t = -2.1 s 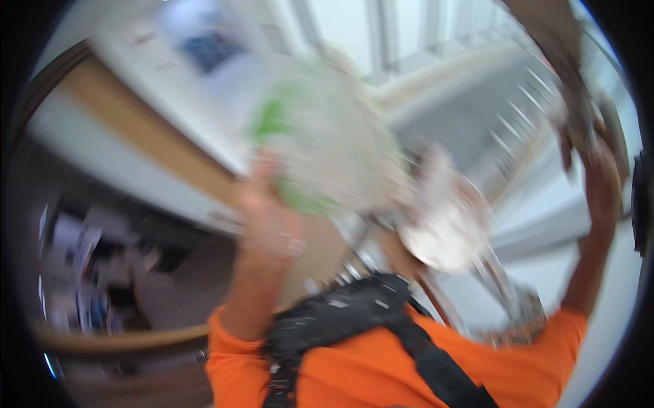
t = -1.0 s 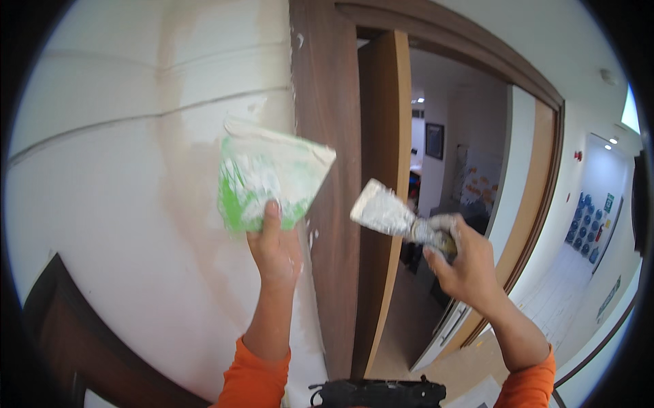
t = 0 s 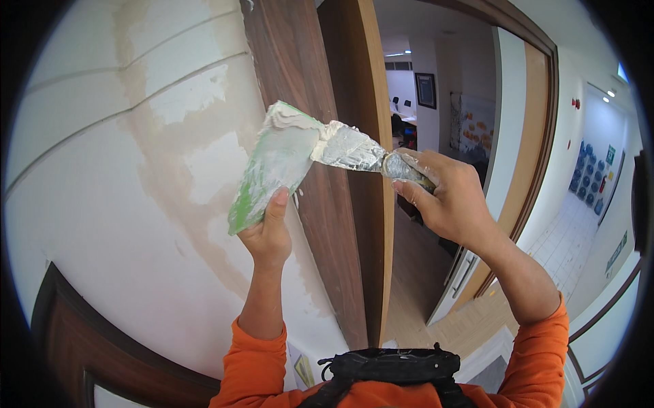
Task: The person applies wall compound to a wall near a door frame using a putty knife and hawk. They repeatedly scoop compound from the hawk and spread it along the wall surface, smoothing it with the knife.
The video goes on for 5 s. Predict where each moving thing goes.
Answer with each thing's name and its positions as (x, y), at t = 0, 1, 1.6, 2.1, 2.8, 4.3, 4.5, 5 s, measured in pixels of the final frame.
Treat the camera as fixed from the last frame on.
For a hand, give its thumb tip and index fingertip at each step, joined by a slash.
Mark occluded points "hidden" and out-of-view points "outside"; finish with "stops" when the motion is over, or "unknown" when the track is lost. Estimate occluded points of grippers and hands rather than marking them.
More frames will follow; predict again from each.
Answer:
green plastic compound spreader: (276, 165) (365, 221) (360, 216) (363, 217) (365, 218) (366, 219) (366, 219) (351, 205)
metal putty knife: (374, 159) outside hidden hidden hidden hidden hidden (359, 21)
left hand: (279, 192)/(269, 173) (354, 236)/(347, 239) (351, 226)/(352, 221) (352, 230)/(352, 224) (351, 233)/(351, 224) (353, 234)/(352, 228) (351, 237)/(352, 224) (342, 221)/(342, 213)
right hand: (402, 185)/(402, 156) outside outside outside outside outside outside (380, 27)/(385, 22)

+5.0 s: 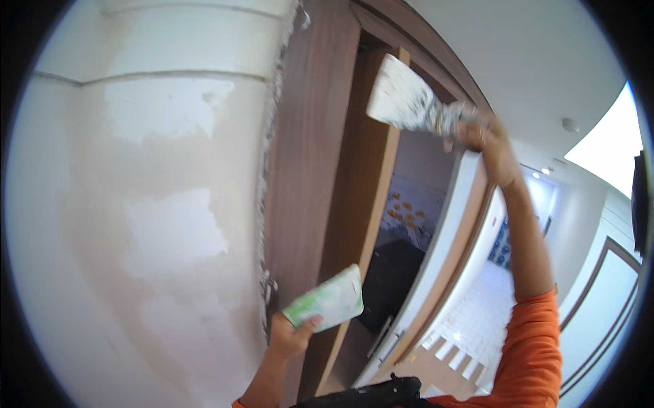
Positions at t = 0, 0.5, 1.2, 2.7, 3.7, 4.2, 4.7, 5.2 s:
green plastic compound spreader: (328, 301) (355, 309) (309, 278) (332, 288) (333, 294) (334, 296) stops
metal putty knife: (424, 109) (389, 274) (414, 258) hidden hidden hidden hidden hidden
left hand: (319, 319)/(315, 308) (325, 304)/(339, 296) (303, 300)/(299, 288) (317, 307)/(316, 297) (318, 311)/(318, 301) stops
right hand: (452, 128)/(444, 120) (405, 270)/(398, 272) (438, 264)/(429, 250) outside outside outside outside outside

